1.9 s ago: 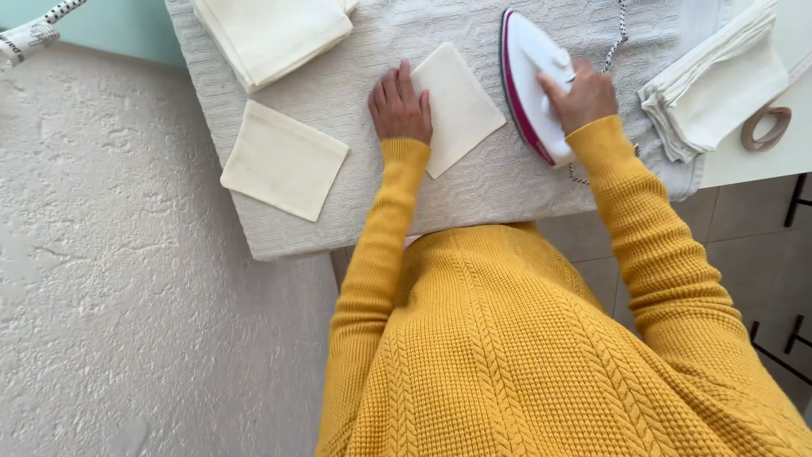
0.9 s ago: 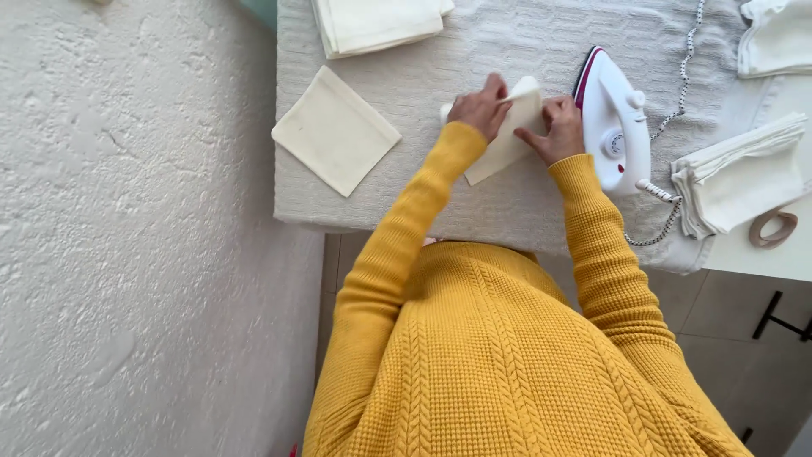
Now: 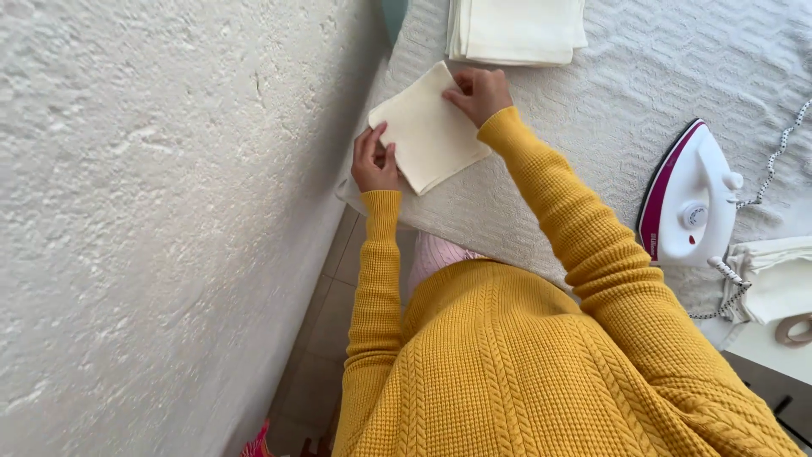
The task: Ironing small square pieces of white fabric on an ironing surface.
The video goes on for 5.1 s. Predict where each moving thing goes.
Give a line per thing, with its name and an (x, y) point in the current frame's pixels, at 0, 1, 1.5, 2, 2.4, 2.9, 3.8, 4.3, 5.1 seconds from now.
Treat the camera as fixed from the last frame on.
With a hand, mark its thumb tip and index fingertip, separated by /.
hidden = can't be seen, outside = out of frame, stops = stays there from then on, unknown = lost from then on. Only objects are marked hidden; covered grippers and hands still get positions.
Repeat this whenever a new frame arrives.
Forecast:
white and magenta iron: (689, 199) (689, 199) (689, 199) (689, 199) (689, 199) (685, 197) (603, 165) (586, 163) (556, 169)
cream fabric square: (518, 25) (518, 25) (510, 37) (578, 177) (605, 141) (585, 161) stops
left hand: (395, 146)/(386, 123) (437, 132)/(423, 97) (396, 115)/(369, 84) (548, 160)/(542, 142) (562, 175)/(566, 171) (554, 153)/(549, 121) (547, 130)/(534, 134) (544, 133)/(537, 126) (516, 174)/(523, 146)
right hand: (446, 93)/(452, 82) (472, 73)/(485, 62) (512, 27)/(512, 25) (636, 135)/(636, 134) (654, 165)/(653, 160) (729, 196)/(759, 196) (622, 161)/(633, 173) (603, 159)/(616, 165) (568, 162)/(586, 162)

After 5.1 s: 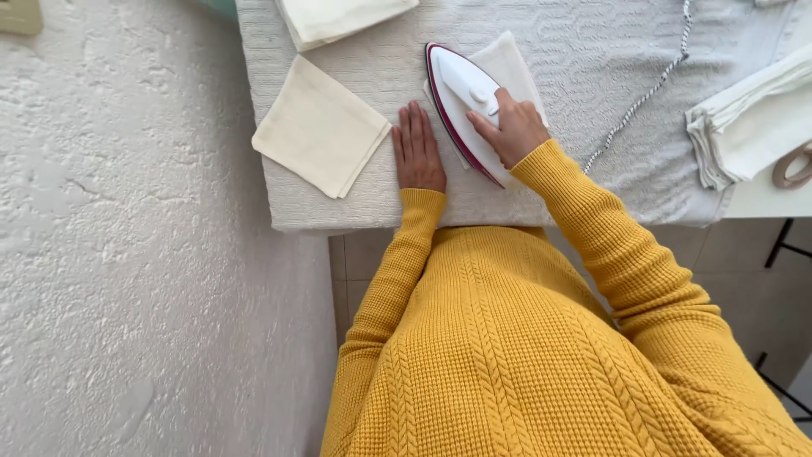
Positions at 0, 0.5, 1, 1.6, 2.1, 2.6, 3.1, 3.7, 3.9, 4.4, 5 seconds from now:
white and magenta iron: (471, 112) (468, 112) (465, 113) (468, 111) (469, 111) (472, 100) (478, 91) (491, 79) (494, 81) (501, 75) (509, 54)
left hand: (429, 137)/(421, 107) (425, 140)/(419, 108) (428, 141)/(418, 108) (426, 139)/(418, 104) (425, 141)/(419, 107) (426, 139)/(420, 104) (427, 142)/(420, 107) (449, 113)/(435, 77) (455, 112)/(436, 76) (456, 112)/(435, 74) (472, 102)/(452, 62)
right hand: (467, 107)/(489, 97) (464, 109)/(487, 100) (462, 111)/(490, 104) (461, 107)/(490, 94) (463, 105)/(489, 98) (465, 90)/(492, 82) (472, 82)/(501, 69) (485, 77)/(513, 66) (488, 71)/(514, 69) (497, 60)/(522, 53) (507, 53)/(532, 49)

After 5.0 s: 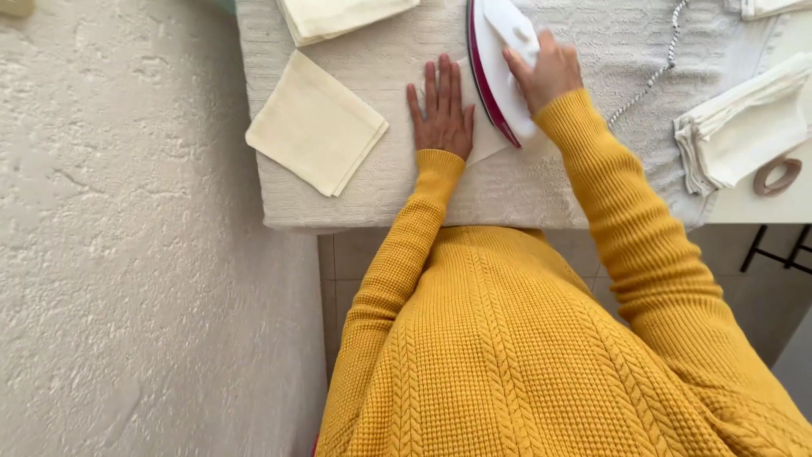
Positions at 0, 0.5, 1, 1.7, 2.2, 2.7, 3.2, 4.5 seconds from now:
white and magenta iron: (507, 60) (518, 68) (528, 62) (471, 95) (475, 123) (474, 116) (484, 115) (501, 101)
left hand: (471, 106)/(452, 66) (472, 107)/(454, 67) (473, 101)/(449, 61) (436, 151)/(415, 120) (443, 152)/(421, 118) stops
right hand: (506, 59)/(531, 55) (517, 52)/(541, 43) (528, 43)/(551, 31) (474, 96)/(500, 84) (469, 115)/(494, 112) (470, 115)/(498, 111) (482, 111)/(511, 102) (501, 89)/(530, 79)

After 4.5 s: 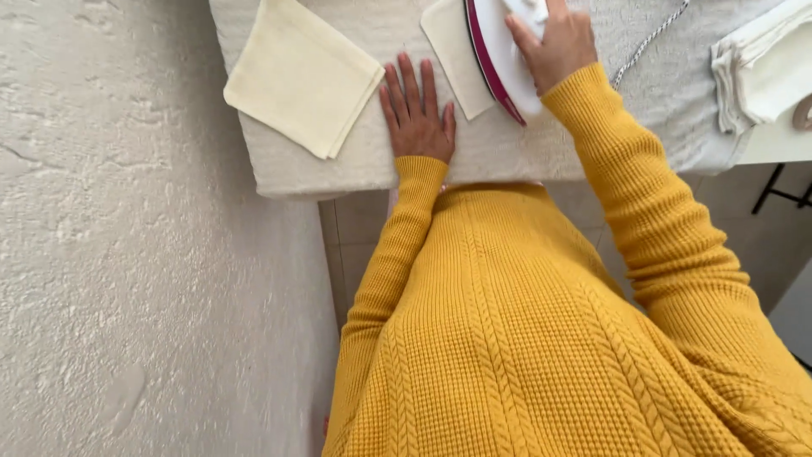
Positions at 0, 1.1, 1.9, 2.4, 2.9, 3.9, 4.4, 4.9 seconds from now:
white and magenta iron: (510, 42) (531, 31) (545, 32) (551, 26) outside (638, 5) (492, 94) (452, 71)
cream fabric square: (478, 44) (478, 44) (478, 44) (478, 44) (499, 52) (490, 55) (482, 50) (482, 50)
left hand: (451, 105)/(424, 66) (485, 54)/(469, 7) (486, 50)/(474, 5) (486, 51)/(474, 4) (503, 5)/outside (436, 67)/(429, 69) (425, 110)/(417, 96) (430, 124)/(418, 96)
right hand: (510, 27)/(544, 13) (531, 14)/(556, 13) (543, 9)/(570, 5) (554, 10)/(578, 10) outside outside (486, 93)/(514, 75) (450, 83)/(484, 69)

